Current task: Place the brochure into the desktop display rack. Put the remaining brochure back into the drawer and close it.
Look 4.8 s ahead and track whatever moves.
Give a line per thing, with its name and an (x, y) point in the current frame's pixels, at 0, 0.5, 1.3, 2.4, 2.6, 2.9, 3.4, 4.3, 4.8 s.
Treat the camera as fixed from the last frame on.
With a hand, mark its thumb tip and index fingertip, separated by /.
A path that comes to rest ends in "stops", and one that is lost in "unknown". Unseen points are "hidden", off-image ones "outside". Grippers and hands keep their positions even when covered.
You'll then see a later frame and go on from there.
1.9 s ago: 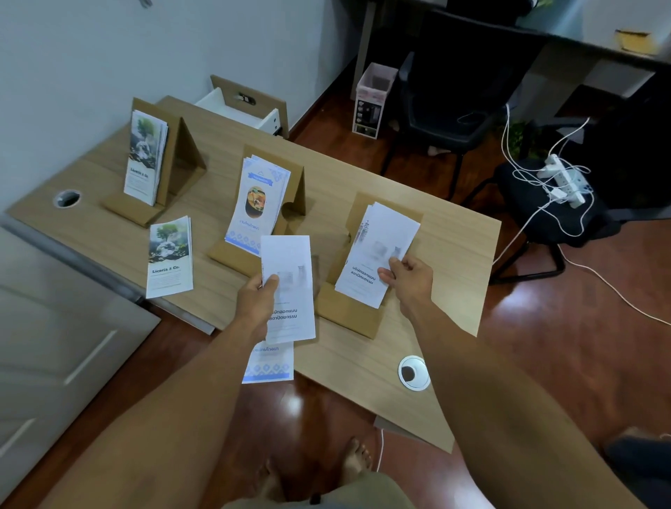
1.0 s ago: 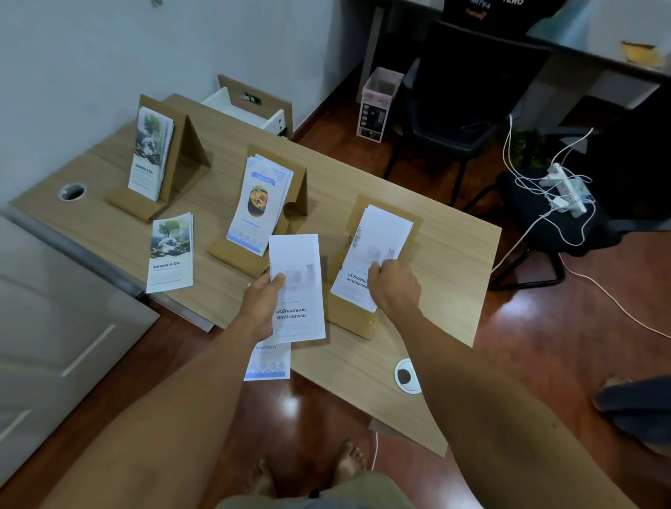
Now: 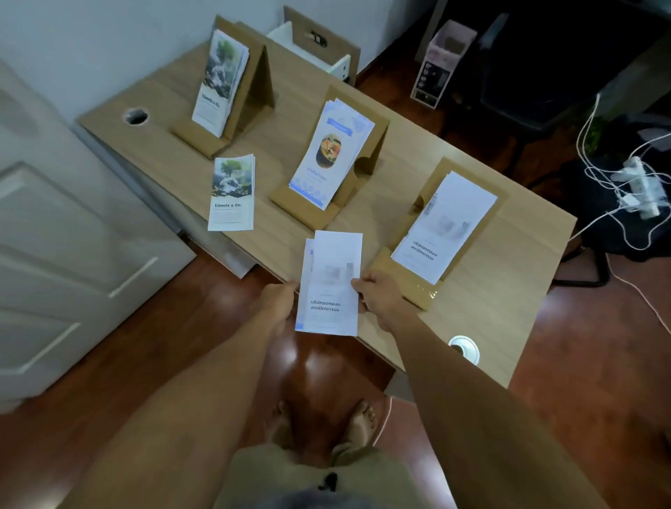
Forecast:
white brochure stack: (333, 283) (321, 290) (272, 216) (232, 203) (226, 200) (224, 194) (216, 143) (218, 147) (304, 166)
green nature photo brochure: (233, 193) (233, 193) (231, 198) (222, 216) (216, 215) (214, 216) hidden hidden hidden
left hand: (301, 284)/(306, 296) (309, 298)/(307, 293) (242, 218)/(242, 222) (202, 227)/(204, 217) (199, 226)/(203, 216) (196, 226)/(202, 214) (197, 156)/(197, 152) (205, 146)/(212, 152) (287, 162)/(297, 168)
right hand: (355, 284)/(357, 286) (344, 288)/(345, 294) (296, 218)/(296, 222) (251, 199)/(249, 201) (246, 199)/(243, 201) (242, 193)/(241, 194) (237, 148)/(229, 144) (240, 144)/(231, 146) (326, 170)/(319, 176)

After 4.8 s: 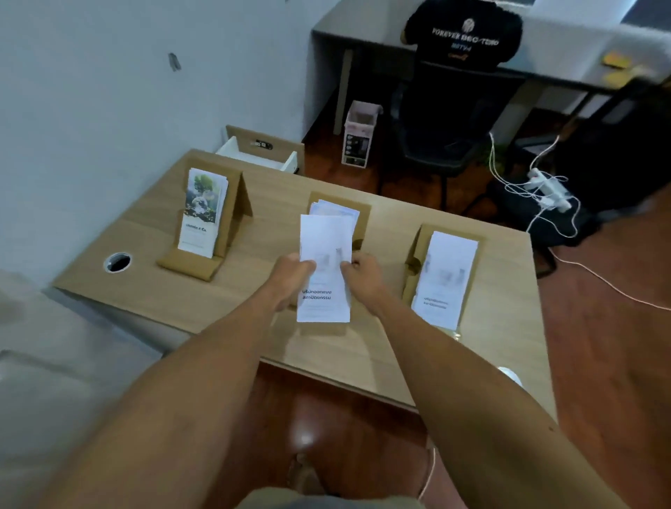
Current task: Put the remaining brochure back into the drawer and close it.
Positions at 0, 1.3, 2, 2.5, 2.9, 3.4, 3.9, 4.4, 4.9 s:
white brochure stack: (325, 268) outside outside outside outside (577, 144) (504, 121) (446, 102) (405, 95)
left hand: (311, 269)/(317, 271) outside outside outside (655, 195)/(657, 194) (566, 145)/(563, 144) (494, 127)/(493, 125) (439, 110)/(437, 107) (399, 103)/(395, 104)
right hand: (346, 266)/(341, 273) outside outside outside outside (579, 144)/(579, 149) (503, 121)/(505, 125) (441, 103)/(449, 99) (401, 94)/(409, 90)

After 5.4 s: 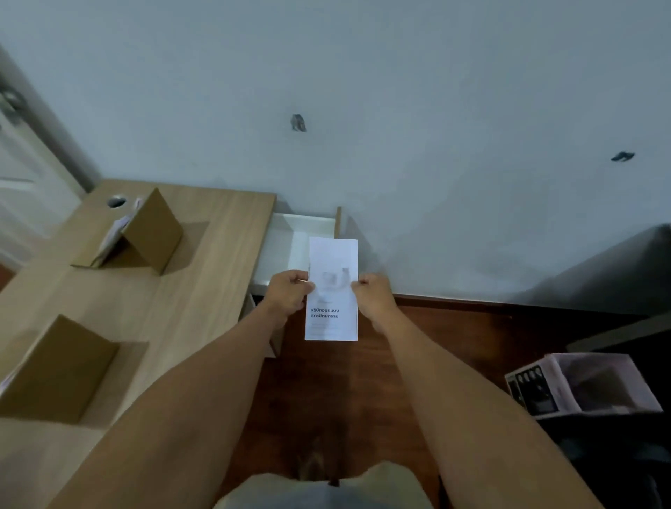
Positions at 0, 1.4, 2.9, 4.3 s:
white brochure stack: (332, 289) (309, 240) (293, 274) hidden
white drawer with wooden front: (295, 248) (295, 248) (295, 248) (272, 243)
left hand: (311, 289)/(313, 285) (257, 239)/(257, 241) (253, 245)/(249, 239) (244, 250)/(241, 242)
right hand: (356, 290)/(354, 300) (326, 237)/(322, 240) (310, 263)/(298, 248) (282, 248)/(279, 241)

